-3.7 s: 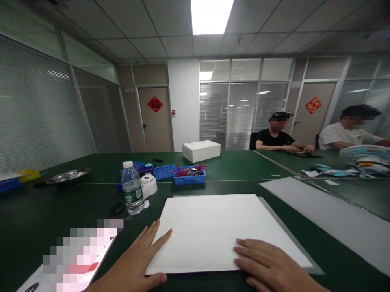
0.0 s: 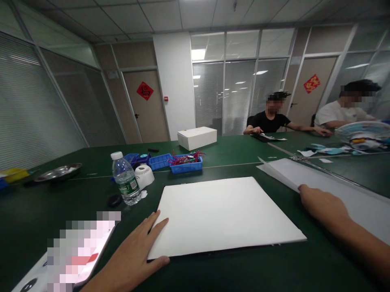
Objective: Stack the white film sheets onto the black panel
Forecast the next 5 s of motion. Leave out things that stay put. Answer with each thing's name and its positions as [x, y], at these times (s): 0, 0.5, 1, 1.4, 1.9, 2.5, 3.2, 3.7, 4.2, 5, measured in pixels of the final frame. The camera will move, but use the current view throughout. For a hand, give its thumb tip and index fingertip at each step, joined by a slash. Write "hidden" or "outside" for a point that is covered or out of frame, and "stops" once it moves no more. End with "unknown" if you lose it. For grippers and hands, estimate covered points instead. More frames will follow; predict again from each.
translucent film sheet: [332, 191] [258, 214] [220, 214] [217, 214] [217, 214] hidden hidden hidden hidden hidden
translucent film sheet: hidden [346, 195] [346, 195] [346, 195] [285, 205] [229, 214] [218, 213] stops
left hand: [167, 258]/[166, 219] [166, 259]/[158, 215] [165, 259]/[168, 221] [165, 260]/[167, 222] [166, 262]/[169, 224] [163, 258]/[157, 209] [167, 259]/[168, 222] [168, 258]/[169, 221] [167, 259]/[168, 222] [161, 259]/[156, 216]
right hand: [303, 193]/[302, 198] [258, 232]/[239, 222] [247, 256]/[228, 243] [288, 192]/[288, 181] unknown

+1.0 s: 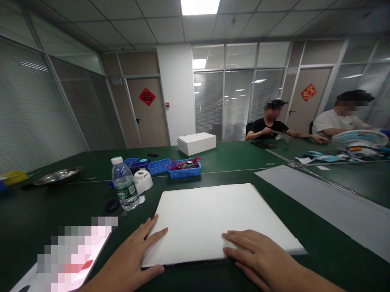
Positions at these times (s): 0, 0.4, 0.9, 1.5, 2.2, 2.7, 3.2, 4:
translucent film sheet: [335, 203] [335, 203] [278, 212] [225, 221] [215, 220] stops
left hand: [161, 267]/[165, 228] [160, 268]/[164, 228] [162, 269]/[165, 230] [159, 266]/[155, 215] [163, 267]/[165, 228] [164, 265]/[166, 227] [163, 267]/[164, 228] [156, 267]/[153, 222]
right hand: [242, 264]/[224, 250] [284, 199]/[284, 189] unknown

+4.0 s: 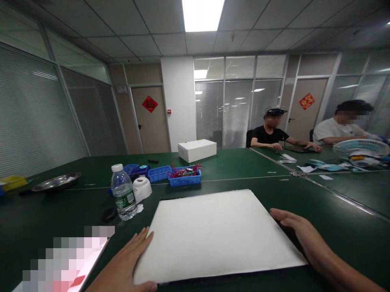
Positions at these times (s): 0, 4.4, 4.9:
translucent film sheet: [213, 233] [342, 218] [356, 223]
opaque white sheet: [213, 234] [356, 229] [356, 229]
left hand: [152, 284]/[151, 233] [152, 259]/[157, 236] [153, 256]/[147, 231]
right hand: [284, 220]/[269, 209] [271, 218]/[273, 202] [294, 214]/[303, 207]

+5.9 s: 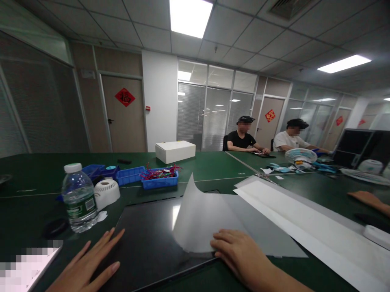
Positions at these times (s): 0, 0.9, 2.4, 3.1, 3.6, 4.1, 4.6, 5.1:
translucent film sheet: [317, 219] [317, 219] [270, 216] [203, 228] [178, 235] stops
translucent film sheet: [232, 221] [179, 233] [178, 234] [178, 234] hidden hidden hidden hidden
right hand: [220, 252]/[210, 245] [225, 246]/[216, 224] [246, 220]/[238, 211] [234, 225]/[231, 219] [227, 235]/[222, 221] [232, 225]/[230, 216] [232, 228]/[229, 222] [233, 228]/[230, 223]

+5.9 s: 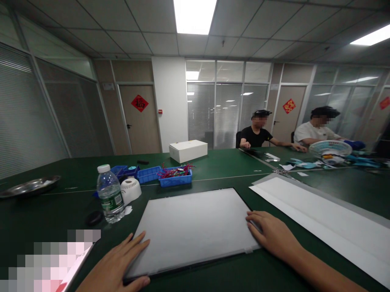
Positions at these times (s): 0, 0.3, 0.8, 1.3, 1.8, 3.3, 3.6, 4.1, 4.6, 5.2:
translucent film sheet: [328, 217] [328, 217] [328, 217] [326, 216] [316, 216] [213, 222] [214, 222] [196, 227] stops
right hand: [249, 224]/[245, 219] [249, 225]/[246, 220] [255, 217]/[252, 210] [280, 207]/[281, 205] [276, 204]/[272, 198] [250, 219]/[249, 212] [256, 217]/[257, 210] [251, 220]/[250, 211] [250, 222]/[247, 213] [247, 226]/[244, 216]

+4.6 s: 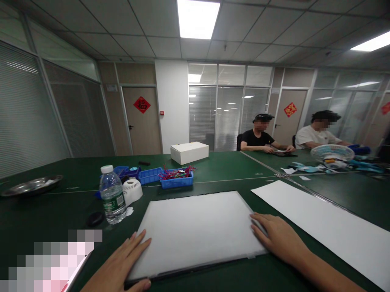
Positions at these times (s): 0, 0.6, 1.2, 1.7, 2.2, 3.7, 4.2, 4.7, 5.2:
translucent film sheet: [198, 229] [199, 229] [156, 235] stops
opaque white sheet: [328, 222] [328, 222] [328, 222] [330, 222] [233, 224] [229, 225] [229, 226] [218, 227] [211, 228]
right hand: [253, 226]/[250, 217] [251, 230]/[247, 219] [275, 213]/[278, 204] [279, 212]/[276, 210] [244, 257]/[230, 252] [279, 207]/[278, 205] [276, 208]/[274, 206] [269, 211]/[267, 209] [266, 214]/[265, 208]

